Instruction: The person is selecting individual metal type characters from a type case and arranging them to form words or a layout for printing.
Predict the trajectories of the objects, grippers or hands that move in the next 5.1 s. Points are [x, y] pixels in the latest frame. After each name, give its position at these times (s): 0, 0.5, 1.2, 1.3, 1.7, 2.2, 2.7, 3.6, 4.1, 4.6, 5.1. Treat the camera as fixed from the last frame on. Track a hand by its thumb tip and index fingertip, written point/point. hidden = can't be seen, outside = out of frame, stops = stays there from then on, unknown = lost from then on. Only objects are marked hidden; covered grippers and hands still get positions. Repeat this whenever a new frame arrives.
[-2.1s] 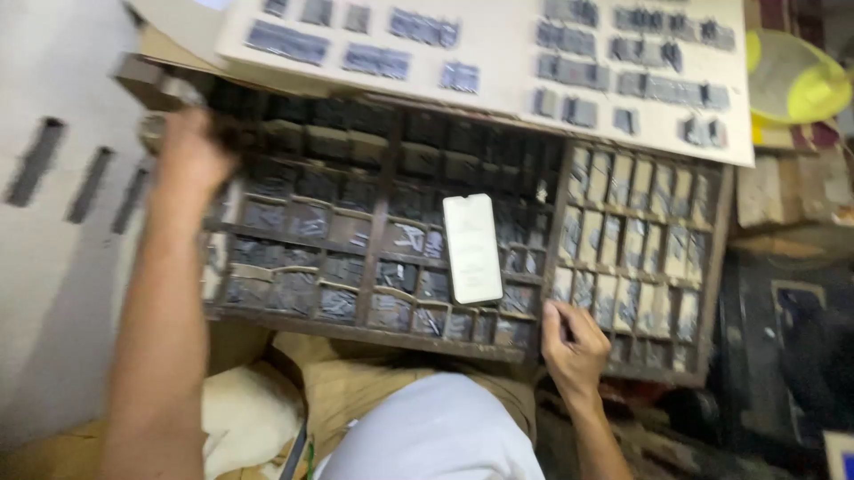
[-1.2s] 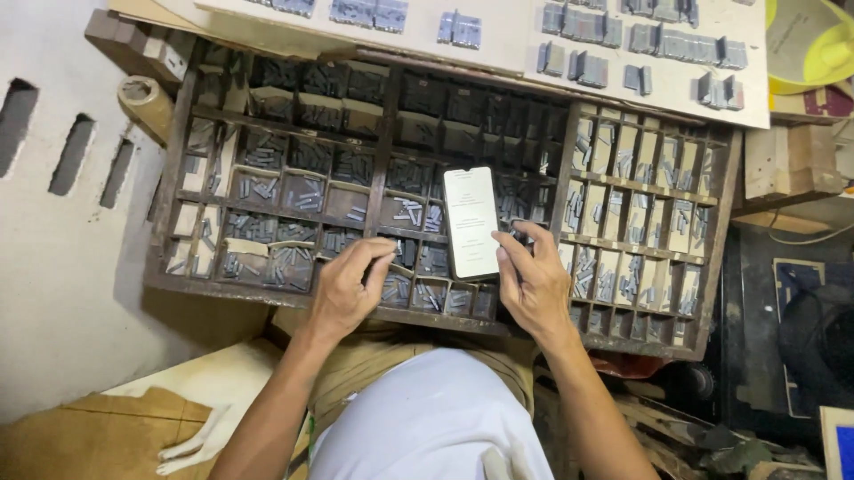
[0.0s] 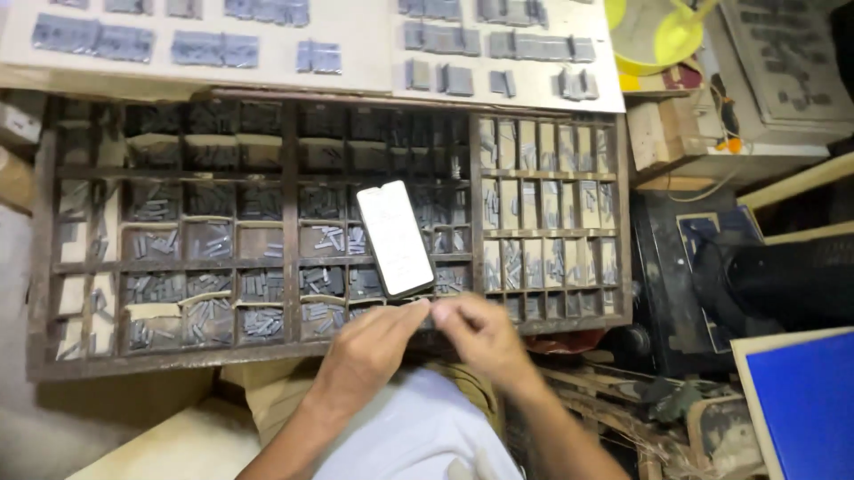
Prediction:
small bunch of metal type: [427, 303] [397, 297] [446, 279] [472, 275] [499, 284] [503, 311] [485, 314] [451, 320] [456, 308] [474, 315] [475, 310]
left hand: [413, 320]/[425, 308] [397, 310]/[398, 295] [440, 287]/[450, 280] [463, 284]/[477, 275] [494, 291]/[511, 274] [480, 327]/[510, 315] [432, 326]/[449, 316] [440, 331]/[452, 315] [454, 312]/[462, 299] [468, 325]/[485, 315] [443, 319]/[458, 314]
right hand: [435, 313]/[429, 321] [544, 201]/[538, 194] [532, 239]/[533, 223] [530, 252]/[532, 235] [507, 290]/[505, 278] [603, 302]/[599, 309] [612, 305]/[614, 291] [491, 326]/[491, 313] [500, 307]/[499, 298] [476, 319]/[472, 321] [518, 283]/[515, 271]

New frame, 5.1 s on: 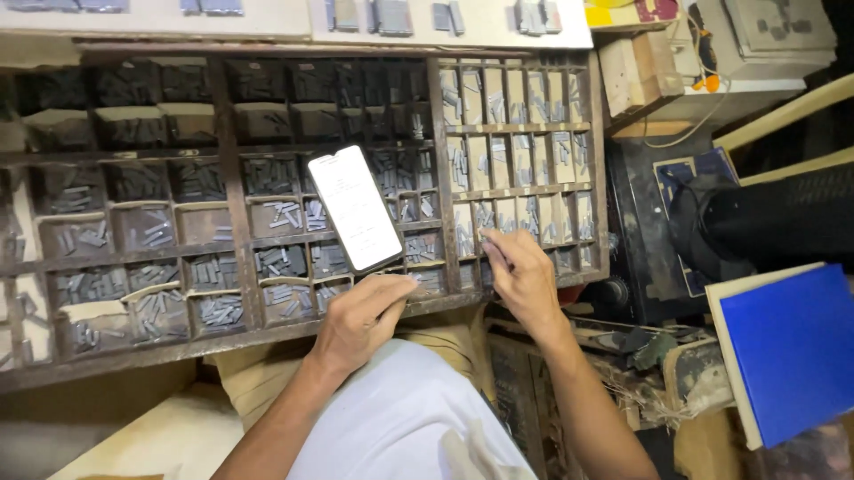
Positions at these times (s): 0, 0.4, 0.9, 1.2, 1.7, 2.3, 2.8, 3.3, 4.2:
small bunch of metal type: [437, 283] [437, 278] [438, 273] [444, 274] [421, 269] [434, 257] [448, 246] [439, 250] [449, 265]
left hand: [406, 294]/[420, 288] [402, 282]/[412, 279] [434, 280]/[440, 262] [439, 276]/[446, 262] [411, 278]/[426, 271] [422, 260]/[438, 250] [443, 251]/[449, 224] [435, 254]/[435, 227] [448, 269]/[444, 233]
right hand: [486, 248]/[482, 236] [463, 235]/[466, 233] [456, 262]/[452, 248] [454, 282]/[439, 268] [545, 174]/[545, 173] [512, 221]/[499, 212] [482, 242]/[483, 228] [475, 251]/[470, 238] [461, 261]/[448, 267]

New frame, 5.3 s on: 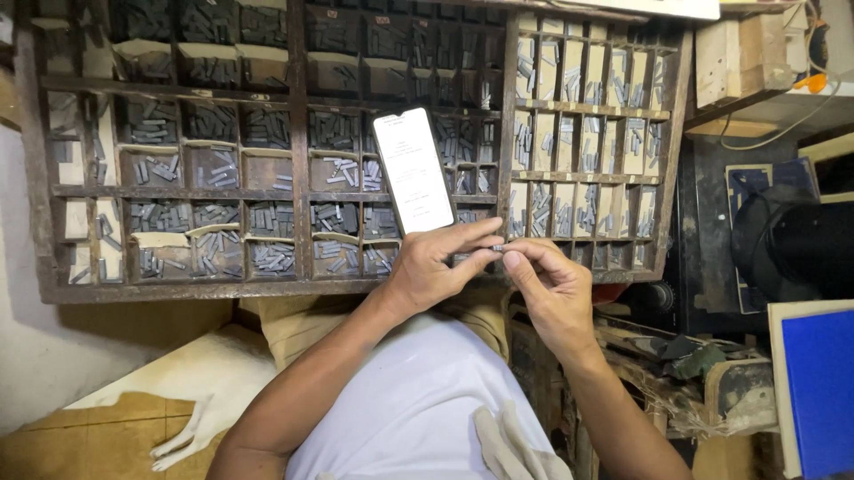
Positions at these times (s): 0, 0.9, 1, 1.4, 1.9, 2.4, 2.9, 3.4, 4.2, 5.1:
small bunch of metal type: [499, 248] outside outside outside stops
left hand: [495, 252]/[502, 217] [207, 22]/outside outside outside outside outside outside outside outside outside
right hand: [507, 252]/[501, 248] outside outside outside outside outside outside outside outside outside

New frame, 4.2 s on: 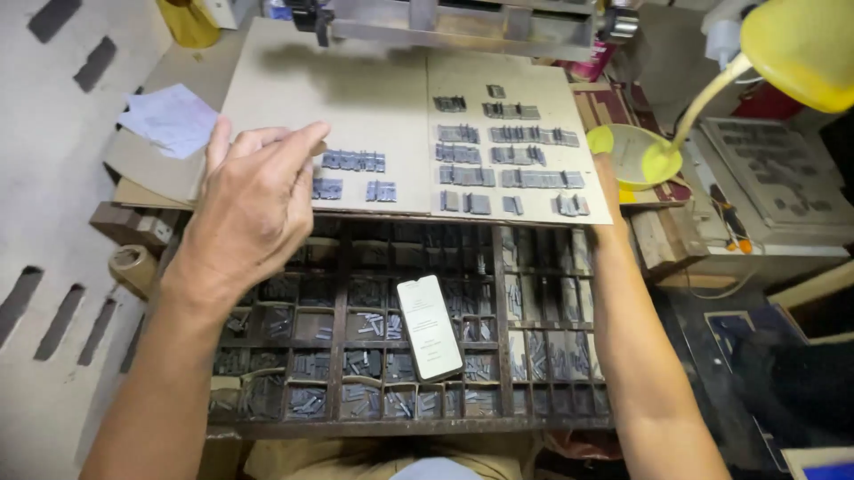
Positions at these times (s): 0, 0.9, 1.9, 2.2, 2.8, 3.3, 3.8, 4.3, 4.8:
thin metal spacer: hidden [550, 142] [376, 165] [364, 179] hidden hidden hidden hidden hidden
left hand: [308, 174]/[326, 127] [293, 180]/[309, 131] [287, 179]/[319, 140] [297, 302]/[293, 296] [271, 373]/[262, 393] [241, 384]/[258, 369] stops
right hand: [605, 154]/[598, 149] [565, 134]/[555, 133] [384, 171]/[369, 169] [470, 235]/[468, 221] [533, 359]/[530, 372] stops

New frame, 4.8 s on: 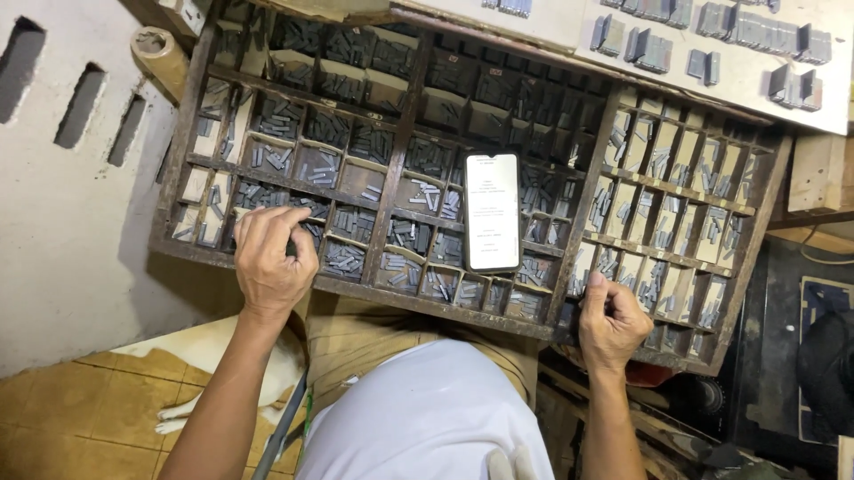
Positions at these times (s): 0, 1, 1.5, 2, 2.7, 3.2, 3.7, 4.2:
left hand: [291, 221]/[310, 213] [296, 243]/[289, 223] [304, 241]/[308, 224] [307, 242]/[304, 237] [506, 308]/[557, 265] [502, 319]/[530, 313] [493, 307]/[512, 301] [514, 304]/[539, 303]
right hand: [602, 277]/[592, 290] [592, 275]/[585, 302] [595, 279]/[589, 298] [597, 280]/[588, 297] [537, 309]/[534, 300] [530, 321]/[524, 317] [591, 289]/[587, 281] [596, 283]/[594, 279]

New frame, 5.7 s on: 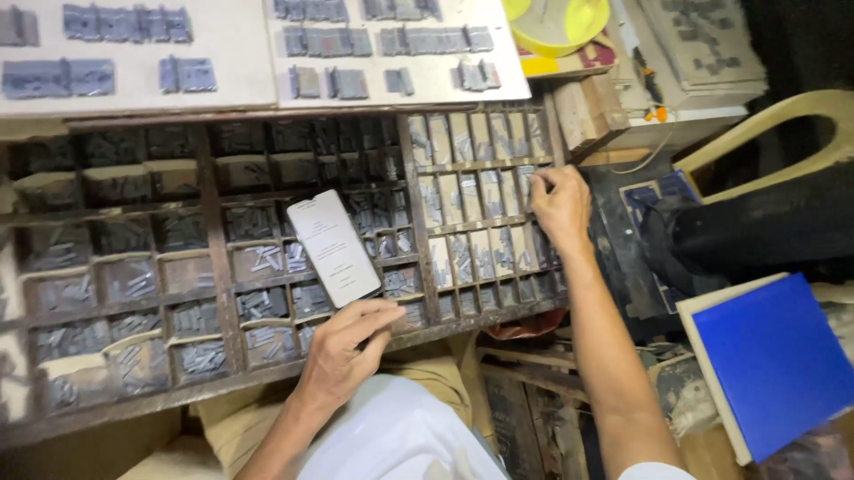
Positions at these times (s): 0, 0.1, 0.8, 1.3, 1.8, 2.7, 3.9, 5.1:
small bunch of metal type: hidden hidden [421, 285] [392, 299] [377, 306] [397, 290] [399, 291] [341, 313]
left hand: [383, 332]/[402, 310] [392, 326]/[404, 306] [415, 293]/[423, 271] [389, 306]/[397, 285] [376, 312]/[381, 289] [390, 296]/[400, 272] [383, 303]/[392, 285] [336, 314]/[342, 308]
right hand: [536, 178]/[534, 174] [538, 177]/[537, 180] [427, 283]/[421, 272] [451, 180]/[449, 160] [459, 155]/[458, 150] [410, 293]/[405, 292] [411, 290]/[411, 285] [348, 260]/[332, 237]

